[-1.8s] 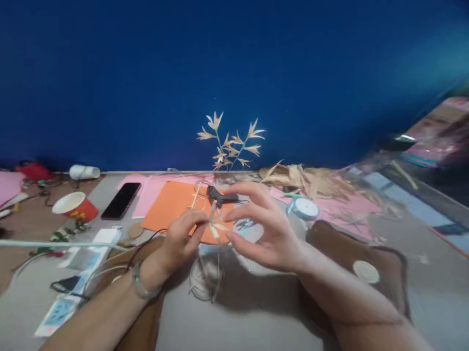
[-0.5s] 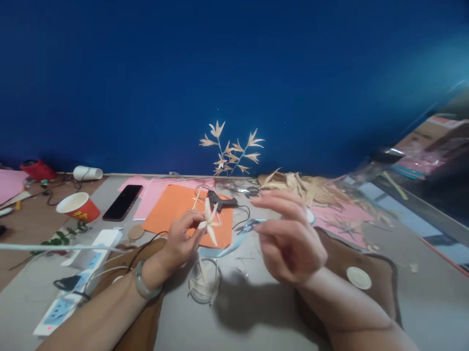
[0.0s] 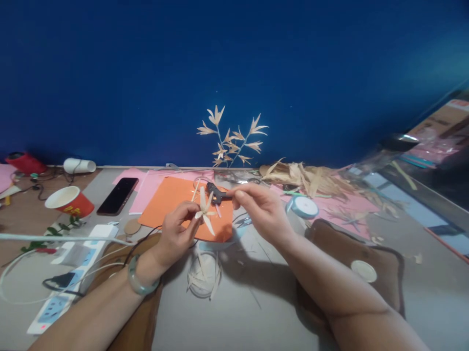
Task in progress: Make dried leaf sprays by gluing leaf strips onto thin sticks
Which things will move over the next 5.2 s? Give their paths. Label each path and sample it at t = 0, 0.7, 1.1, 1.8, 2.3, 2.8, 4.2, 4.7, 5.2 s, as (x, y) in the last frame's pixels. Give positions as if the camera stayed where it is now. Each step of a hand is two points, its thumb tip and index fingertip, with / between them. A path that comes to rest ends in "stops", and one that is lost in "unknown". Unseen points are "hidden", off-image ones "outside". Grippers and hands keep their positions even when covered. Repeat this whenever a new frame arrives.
small dried leaf spray on a thin stick: (204, 212) (214, 224) (206, 222) (220, 240) (219, 231) (214, 223) (205, 217) stops
left hand: (200, 216)/(203, 215) (202, 223)/(210, 220) (205, 223)/(206, 224) (215, 234)/(220, 240) (215, 230)/(216, 233) (209, 223)/(211, 228) (212, 222)/(206, 232) (209, 222)/(207, 228) (212, 223)/(204, 228)
right hand: (238, 191)/(232, 199) (218, 210)/(222, 216) (221, 214)/(224, 218) (219, 239)/(219, 234) (216, 221)/(209, 206) (219, 209)/(219, 208) (214, 219)/(213, 218) (210, 223)/(214, 221) (209, 226)/(214, 222)

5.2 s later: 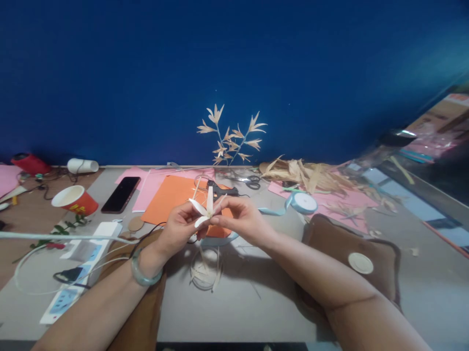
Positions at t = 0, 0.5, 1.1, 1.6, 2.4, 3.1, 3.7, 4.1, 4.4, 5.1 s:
small dried leaf spray on a thin stick: (207, 212) (208, 214) (209, 214) (208, 208) (209, 209) (201, 202) (196, 194) (192, 192) (191, 191) (185, 185)
left hand: (213, 217)/(205, 223) (212, 219)/(206, 216) (210, 218)/(205, 222) (210, 215)/(206, 216) (207, 217)/(210, 218) (202, 209)/(202, 212) (200, 202)/(200, 208) (198, 199)/(195, 211) (193, 197)/(194, 205) (189, 194)/(191, 198)
right hand: (211, 220)/(215, 217) (211, 220)/(217, 219) (214, 219)/(216, 219) (213, 215)/(215, 216) (213, 211)/(217, 215) (223, 221)/(206, 210) (212, 231)/(197, 201) (209, 233)/(196, 203) (211, 230)/(194, 203) (225, 203)/(226, 214)

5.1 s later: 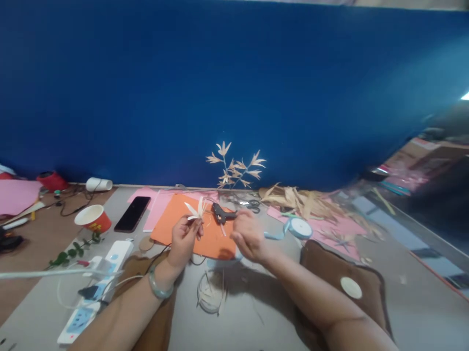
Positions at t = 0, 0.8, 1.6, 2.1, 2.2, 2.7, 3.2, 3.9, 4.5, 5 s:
small dried leaf spray on a thin stick: (197, 212) (200, 207) (213, 204) (201, 214) (206, 214) (214, 227) (220, 235) (215, 226) (206, 218) (207, 217)
left hand: (201, 220)/(202, 223) (204, 216)/(202, 217) (217, 213)/(216, 216) (206, 222)/(203, 223) (209, 223)/(207, 224) (218, 236)/(215, 238) (219, 241)/(218, 243) (215, 234)/(214, 237) (210, 229)/(205, 233) (208, 229)/(204, 232)
right hand: (233, 231)/(233, 240) (257, 263)/(264, 269) outside unknown

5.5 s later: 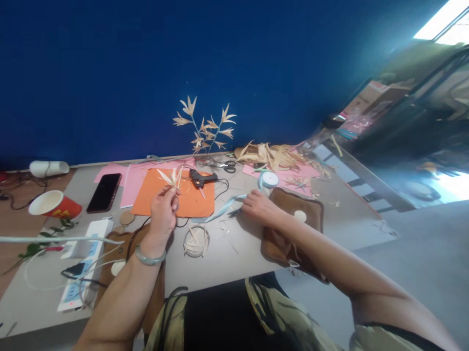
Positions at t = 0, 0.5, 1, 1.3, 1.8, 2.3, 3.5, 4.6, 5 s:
light blue ribbon with spool: (267, 179) (267, 179) (245, 189) (234, 165) (259, 191) (255, 185) (246, 180) (227, 198) (222, 197)
right hand: (245, 207)/(248, 211) (225, 216)/(225, 212) (230, 193)/(230, 194) (238, 162)/(229, 159) (282, 179)/(274, 176) (261, 172)/(257, 174) (262, 173)/(261, 170) (199, 183)/(200, 188) (201, 188)/(202, 197)

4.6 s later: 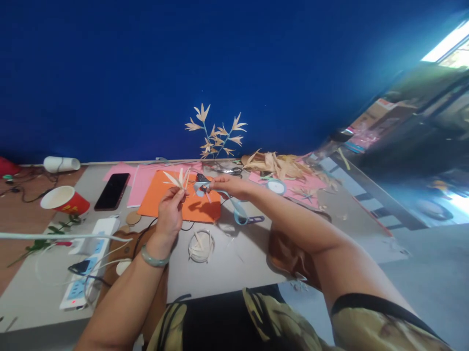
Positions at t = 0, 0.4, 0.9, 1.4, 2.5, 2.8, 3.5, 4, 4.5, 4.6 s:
small dried leaf spray on a thin stick: (178, 181) (187, 184) (170, 180) (170, 179) (182, 181) (190, 183) stops
light blue ribbon with spool: (233, 204) (228, 202) (231, 205) (231, 207) (223, 218) (221, 217) (218, 220) stops
left hand: (183, 191)/(181, 192) (192, 195)/(188, 197) (180, 191)/(178, 192) (178, 189)/(177, 189) (188, 191)/(187, 195) (194, 194)/(192, 197) (194, 194)/(194, 199) (193, 194)/(193, 198) (191, 192)/(188, 189) (190, 192)/(189, 188)
right hand: (208, 187)/(209, 192) (210, 192)/(211, 201) (216, 193)/(220, 203) (221, 200)/(225, 209) (205, 189)/(208, 192) (203, 185)/(206, 189) (195, 192)/(195, 194) (192, 194)/(194, 195) stops

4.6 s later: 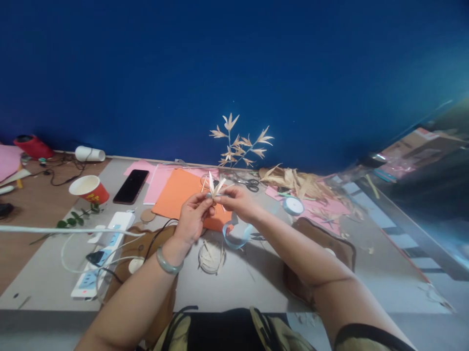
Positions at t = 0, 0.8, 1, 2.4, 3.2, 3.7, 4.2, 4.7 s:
small dried leaf spray on a thin stick: (215, 188) (212, 185) (214, 186) (208, 186) (208, 186) (205, 185) (201, 187) (199, 184)
left hand: (213, 199)/(210, 195) (212, 199)/(213, 196) (211, 198)/(212, 196) (209, 196)/(205, 193) (209, 197)/(204, 194) (208, 198)/(202, 195) (204, 197)/(198, 194) (201, 194)/(197, 193)
right hand: (214, 199)/(215, 201) (211, 197)/(213, 197) (210, 196)/(216, 196) (210, 193)/(211, 195) (221, 198)/(220, 194) (259, 234)/(252, 227) (271, 222)/(266, 214) (231, 194)/(228, 190)

